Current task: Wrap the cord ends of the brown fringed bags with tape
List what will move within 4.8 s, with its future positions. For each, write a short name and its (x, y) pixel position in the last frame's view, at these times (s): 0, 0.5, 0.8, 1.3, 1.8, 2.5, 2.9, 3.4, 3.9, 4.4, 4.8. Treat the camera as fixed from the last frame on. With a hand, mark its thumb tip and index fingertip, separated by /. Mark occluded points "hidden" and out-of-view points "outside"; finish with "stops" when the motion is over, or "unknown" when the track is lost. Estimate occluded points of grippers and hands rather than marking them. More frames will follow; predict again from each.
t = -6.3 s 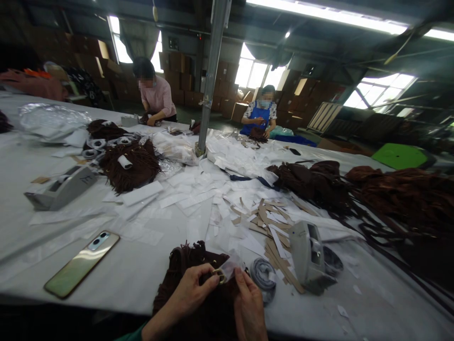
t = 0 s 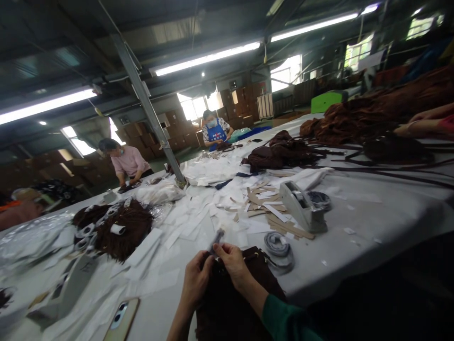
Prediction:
brown fringed bag: (234, 298) (230, 298) (229, 289) (230, 288) (228, 290) (234, 285) (235, 291) stops
translucent white strap sleeve: (216, 242) (209, 245) (217, 238) (209, 253) (205, 257) (199, 259) (200, 262) (199, 264) (196, 261) (204, 249) (205, 249)
left hand: (214, 256)/(215, 257) (204, 254)/(202, 266) (203, 265)/(206, 268) (199, 276)/(199, 272) (197, 283)/(195, 277) (189, 280)/(191, 281) (190, 288)/(191, 286) (191, 289)/(195, 301) (186, 290)/(186, 296) (203, 252)/(206, 263) (203, 249)/(205, 259)
right hand: (214, 244)/(213, 252) (203, 253)/(203, 262) (212, 243)/(212, 252) (203, 262)/(204, 271) (197, 278)/(196, 282) (206, 272)/(201, 266) (223, 255)/(218, 237) (219, 250)/(215, 242) (218, 247)/(211, 245) (214, 242)/(207, 237) (208, 242)/(203, 245)

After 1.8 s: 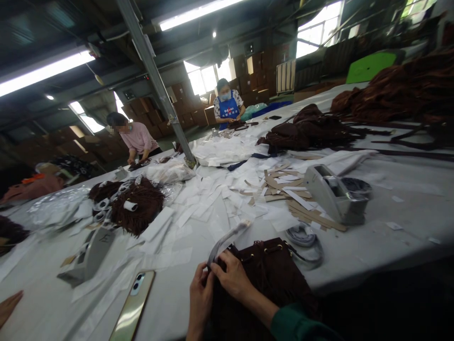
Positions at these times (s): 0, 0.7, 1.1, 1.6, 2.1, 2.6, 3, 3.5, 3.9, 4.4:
brown fringed bag: (255, 290) (261, 283) (265, 293) stops
translucent white strap sleeve: (221, 242) (214, 243) (214, 246) (214, 248) (211, 245) (222, 237) (223, 237) (217, 240) (221, 243) (218, 252)
left hand: (214, 269)/(210, 261) (204, 264)/(206, 263) (205, 271)/(205, 267) (207, 273)/(211, 283) (202, 274)/(201, 278) (223, 242)/(225, 252) (222, 238)/(223, 247) (216, 239)/(216, 252) (219, 241)/(219, 254) (217, 246)/(222, 244)
right hand: (213, 264)/(213, 267) (223, 258)/(217, 252) (239, 241)/(234, 222) (234, 236)/(230, 227) (235, 233)/(227, 231) (233, 230)/(225, 224) (226, 230)/(221, 232) (225, 246)/(218, 237) (226, 255)/(220, 254) (223, 252)/(223, 261)

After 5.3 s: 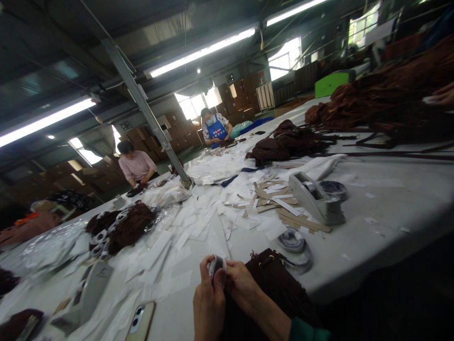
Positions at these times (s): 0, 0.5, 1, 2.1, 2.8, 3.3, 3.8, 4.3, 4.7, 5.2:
translucent white strap sleeve: (216, 268) (220, 269) (219, 278) (213, 283) (222, 288) (222, 283) (208, 276) (202, 275) (200, 277) (206, 272)
brown and white cardboard strip: hidden hidden hidden hidden hidden hidden hidden hidden (272, 200) (217, 279)
left hand: (219, 268)/(215, 259) (219, 275)/(220, 269) (218, 272)/(220, 273) (206, 273)/(214, 273) (212, 284)/(217, 280) (212, 279)/(218, 274) (202, 269)/(213, 279) (196, 267)/(205, 274) (192, 268)/(203, 274) (197, 269)/(206, 273)
right hand: (216, 271)/(216, 271) (220, 268)/(218, 270) (220, 265)/(222, 275) (210, 273)/(205, 265) (213, 291)/(209, 284) (218, 283)/(213, 272) (289, 217)/(291, 218) (288, 216)/(293, 218) (273, 210)/(273, 212) (217, 273)/(229, 285)

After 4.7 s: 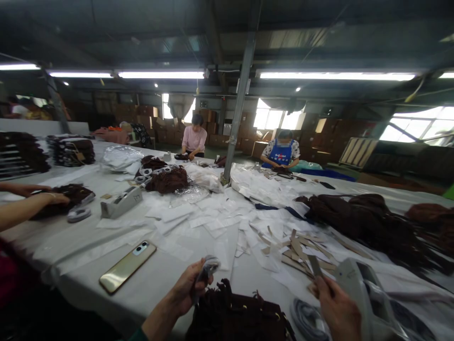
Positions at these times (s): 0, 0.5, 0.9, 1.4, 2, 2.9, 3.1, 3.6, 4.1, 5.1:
translucent white strap sleeve: (208, 269) (215, 271) (218, 273) (221, 283) (224, 293) (226, 302) (229, 307) (225, 300) (228, 308) (222, 295)
brown and white cardboard strip: (316, 267) (224, 287) (223, 284) hidden hidden hidden hidden (221, 285) (221, 285) (221, 294)
left hand: (207, 257)/(211, 269) (212, 262)/(213, 271) (214, 268)/(212, 275) (217, 276)/(214, 283) (222, 289)/(216, 290) (223, 298)/(216, 298) (225, 307)/(217, 304) (221, 294)/(220, 285) (225, 301)/(231, 294) (221, 291)/(225, 295)
right hand: (312, 278)/(307, 278) (230, 284)/(229, 301) (224, 279)/(219, 288) (224, 286)/(223, 285) (222, 290)/(223, 303) (227, 302)/(229, 291) (223, 304)/(226, 295) (227, 300)/(232, 279) (231, 312)/(225, 320) (227, 339)/(229, 310)

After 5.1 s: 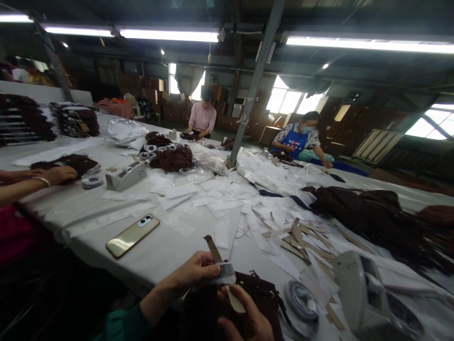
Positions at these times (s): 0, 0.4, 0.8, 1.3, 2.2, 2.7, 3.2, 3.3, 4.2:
translucent white strap sleeve: (224, 274) (224, 296) (224, 288) (226, 287) (224, 295) (221, 284) (226, 289) stops
brown and white cardboard strip: (223, 273) (226, 270) (228, 268) (224, 263) (228, 266) (229, 267) (239, 274) (243, 282) (241, 312)
left hand: (223, 270)/(227, 274) (232, 295)/(233, 298) (233, 298)/(240, 302) (230, 290)/(236, 291) (228, 272)/(219, 282) (231, 294)/(240, 287) (238, 297)/(247, 297) (238, 297)/(247, 298) (231, 290)/(232, 298)
right hand: (226, 313)/(230, 287) (236, 281)/(227, 278) (233, 280)/(232, 274) (233, 293)/(229, 277) (228, 301)/(227, 294) (232, 295)/(226, 282) (239, 280)/(246, 259) (239, 280)/(239, 271) (238, 306)/(229, 295)

